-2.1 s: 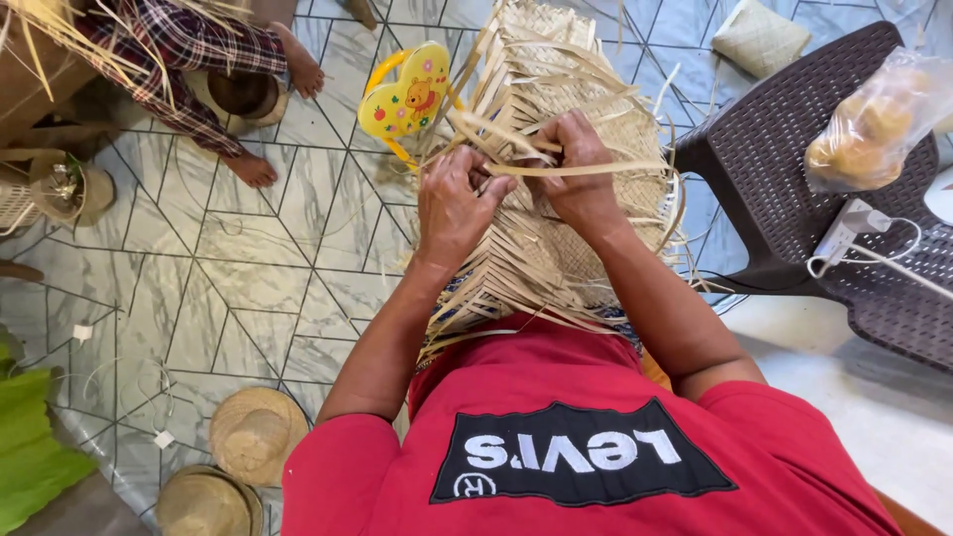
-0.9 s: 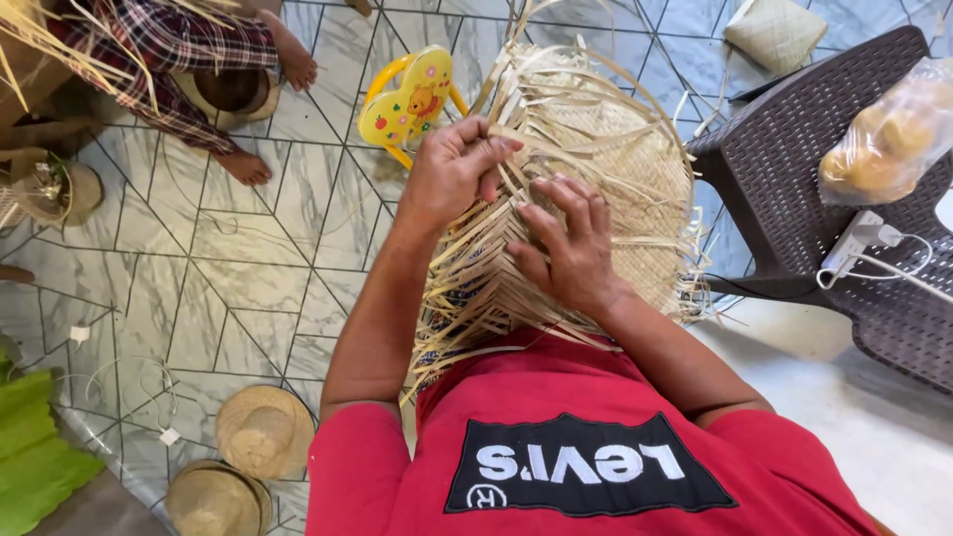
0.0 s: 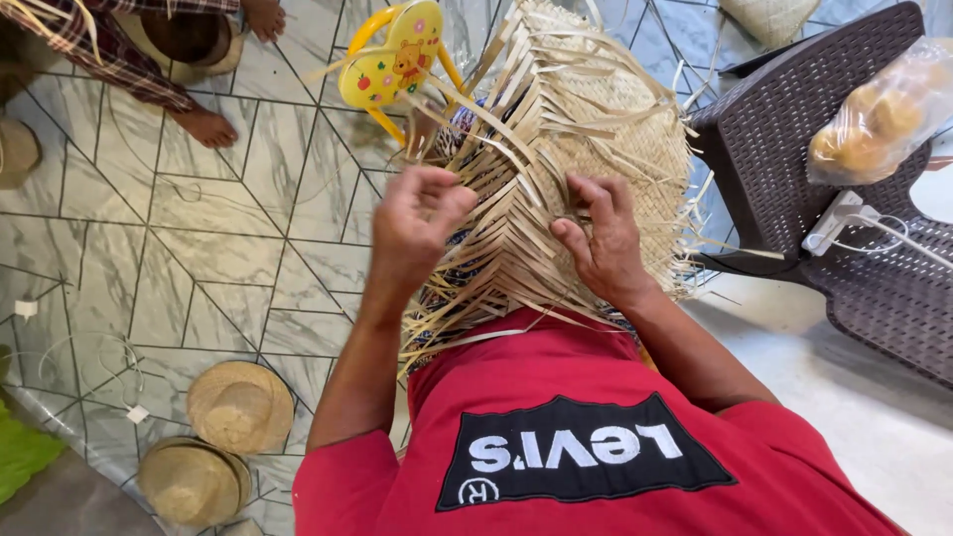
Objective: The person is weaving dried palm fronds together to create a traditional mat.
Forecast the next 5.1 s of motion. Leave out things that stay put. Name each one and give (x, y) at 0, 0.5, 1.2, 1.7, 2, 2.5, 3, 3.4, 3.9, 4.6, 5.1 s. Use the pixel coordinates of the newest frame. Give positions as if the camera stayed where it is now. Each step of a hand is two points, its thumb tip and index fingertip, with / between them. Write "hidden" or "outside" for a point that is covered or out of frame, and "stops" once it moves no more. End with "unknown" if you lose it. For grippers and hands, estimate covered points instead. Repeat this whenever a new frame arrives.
partly woven palm frond mat: (563, 167) (566, 169) (552, 175) (551, 177) (549, 177) (549, 178) (553, 177) (560, 174) (565, 176) (594, 172) (573, 170)
left hand: (472, 191)/(450, 174) (499, 192)/(487, 193) (497, 189)/(486, 181) (479, 201)/(471, 180) (457, 180)/(460, 169) (444, 200)/(452, 198) (459, 171)/(471, 171) (520, 208)/(517, 195) (526, 156)/(518, 146) (531, 182)/(499, 175) (501, 190)/(502, 185)
right hand: (552, 222)/(570, 170) (542, 227)/(557, 164) (543, 157)/(530, 154) (542, 160)/(513, 150) (534, 160)/(521, 162) (529, 162)/(514, 166) (524, 157)/(512, 157) (530, 156)/(533, 150) (542, 181)/(547, 152) (503, 370)/(476, 361) (544, 171)/(527, 158)

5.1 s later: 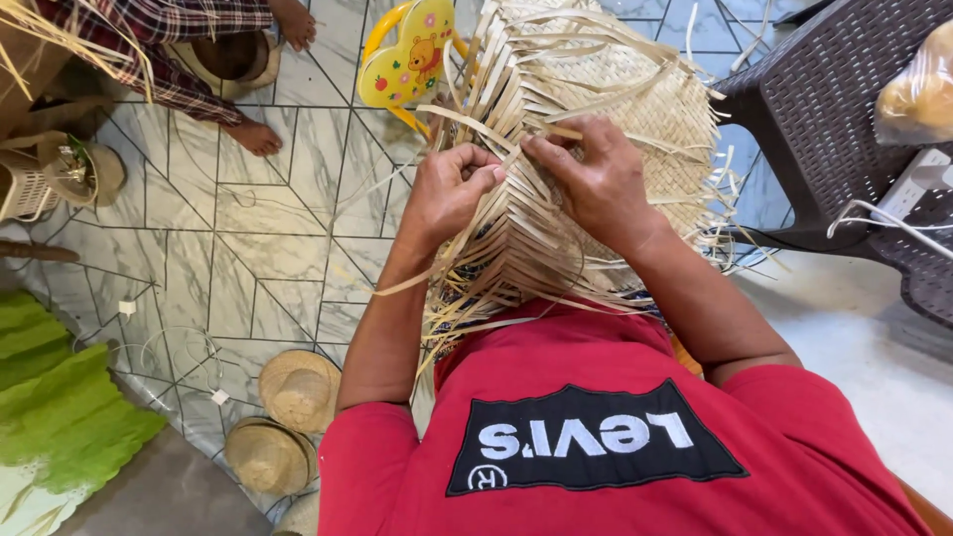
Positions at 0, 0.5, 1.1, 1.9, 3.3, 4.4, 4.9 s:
partly woven palm frond mat: (572, 152) (582, 150) (561, 159) (555, 153) (569, 199) (566, 197) (563, 194)
left hand: (501, 178)/(503, 173) (408, 293)/(407, 286) (286, 252)/(289, 238) (527, 262)/(524, 257) (518, 196)/(497, 201) (507, 188)/(510, 184) (507, 186)/(512, 179)
right hand: (539, 156)/(521, 144) (557, 155)/(528, 143) (551, 157)/(527, 140) (588, 313)/(585, 242) (662, 341)/(631, 290) (521, 203)/(539, 208) (526, 194)/(523, 185)

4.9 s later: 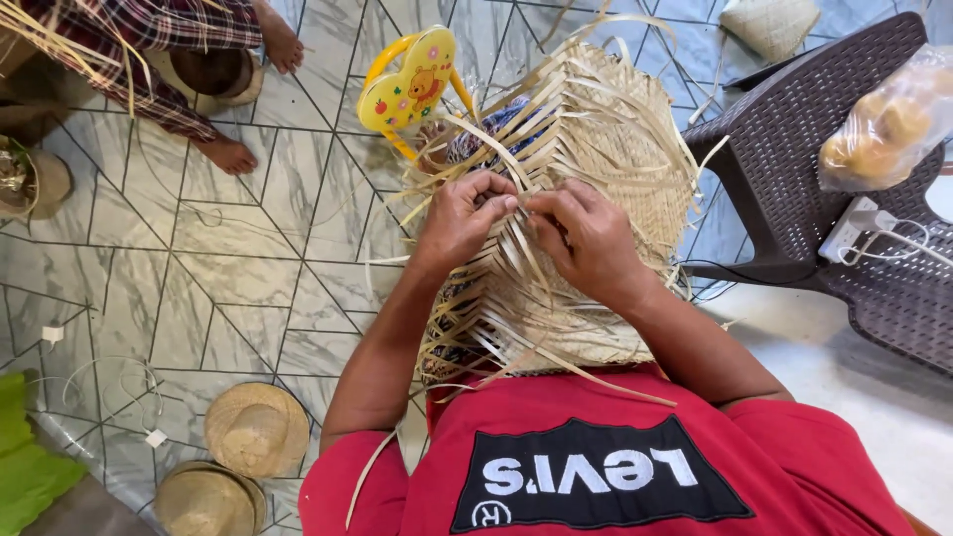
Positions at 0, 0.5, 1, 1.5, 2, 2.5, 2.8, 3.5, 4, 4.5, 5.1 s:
right hand: (535, 214)/(532, 206) (531, 175)/(548, 171) (502, 163)/(509, 159) (535, 209)/(543, 205) (623, 249)/(615, 247) (528, 226)/(539, 243) (543, 220)/(548, 236) (527, 229)/(543, 235) (536, 265)/(542, 270) (526, 170)/(515, 161) (515, 175)/(523, 162)

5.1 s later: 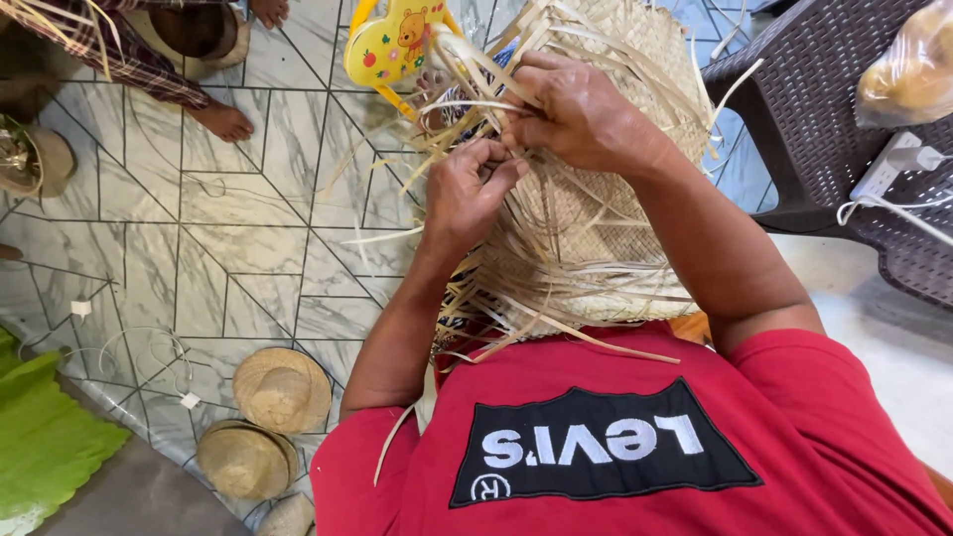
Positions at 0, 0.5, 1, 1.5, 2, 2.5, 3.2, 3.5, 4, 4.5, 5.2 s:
left hand: (520, 169)/(508, 170) (512, 155)/(509, 167) (521, 153)/(507, 160) (529, 165)/(513, 174) (525, 156)/(514, 175) (514, 175)/(498, 173) (482, 176)/(464, 180) (438, 156)/(425, 151) (544, 209)/(558, 195) (524, 161)/(516, 122) (500, 128)/(496, 96)
right hand: (513, 132)/(521, 117) (530, 195)/(550, 189) (553, 175)/(575, 177) (537, 128)/(553, 153) unknown

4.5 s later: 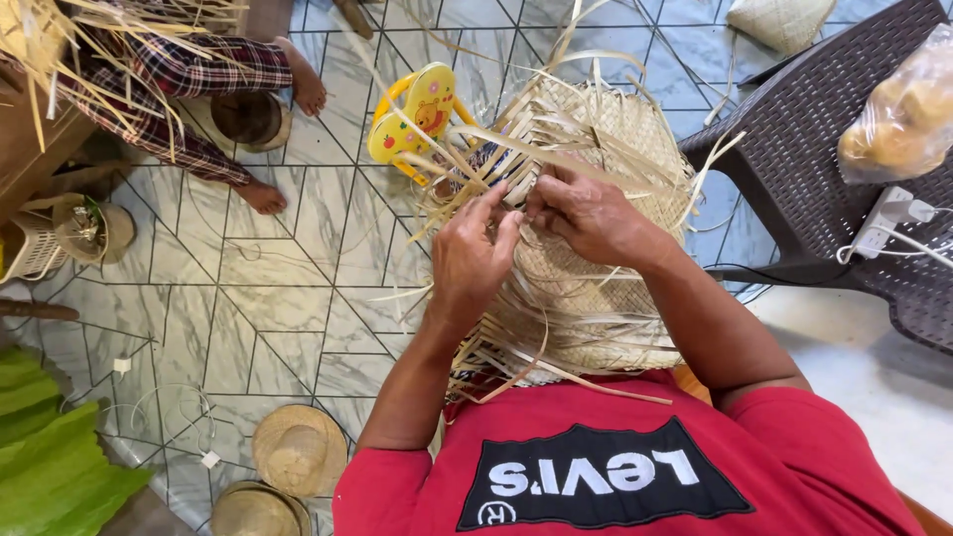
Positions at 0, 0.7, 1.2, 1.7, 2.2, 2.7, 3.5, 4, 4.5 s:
partly woven palm frond mat: (573, 235) (575, 234) (575, 232) (570, 211) (554, 217) (557, 217) (546, 220) stops
left hand: (516, 216)/(508, 183) (495, 189)/(492, 162) (471, 177)/(484, 156) (262, 109)/(249, 69) (483, 240)/(483, 222) (493, 225)/(482, 220) stops
right hand: (536, 226)/(543, 213) (527, 235)/(534, 225) (495, 315)/(504, 307) (471, 331)/(452, 311) (515, 201)/(506, 202) (532, 239)/(534, 231) (592, 219)/(591, 206) (505, 227)/(526, 223) (508, 221)/(512, 217)

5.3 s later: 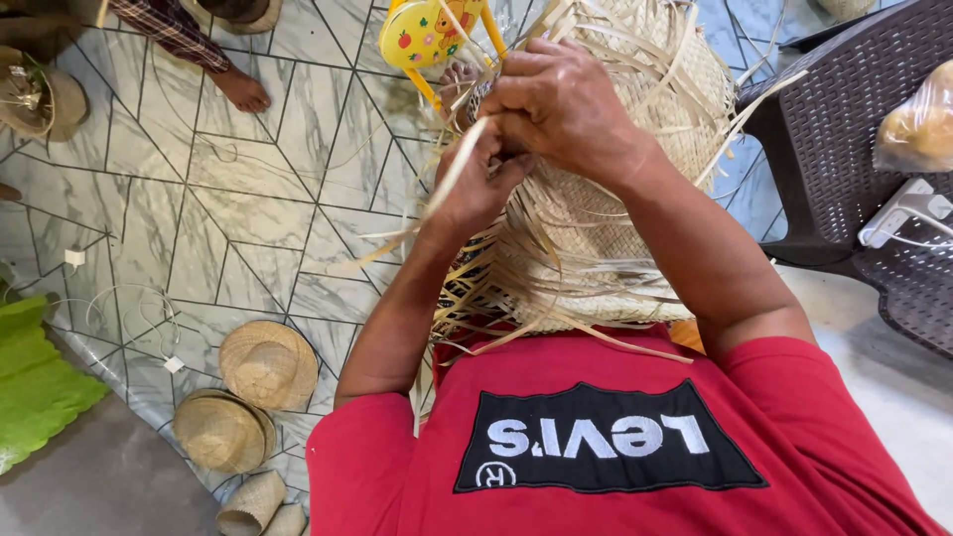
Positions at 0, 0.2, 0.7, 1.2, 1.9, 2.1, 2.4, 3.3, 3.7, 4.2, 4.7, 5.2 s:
partly woven palm frond mat: (587, 167) (583, 165) (591, 165) (589, 166) (590, 167) (595, 165) (598, 170) (612, 167) (615, 165) (615, 168) (623, 165) (634, 173)
left hand: (525, 166)/(518, 150) (519, 160)/(523, 156) (530, 160)/(531, 156) (529, 156)/(530, 154) (537, 158)/(534, 161) (543, 165)/(535, 163) (541, 166)/(528, 156) (549, 156)/(537, 162) (556, 146)/(547, 152) (557, 146)/(551, 146) (566, 146)/(561, 152) (552, 152)/(542, 154)
right hand: (488, 110)/(493, 111) (503, 130)/(509, 133) (591, 208)/(574, 208) (563, 191)/(574, 188) (554, 166)/(565, 183) (537, 126)/(540, 133) (540, 131)/(557, 113) (544, 203)/(555, 205) (579, 164)/(580, 154) (566, 171)/(579, 174) (581, 175)/(589, 175) (587, 139)/(594, 138)

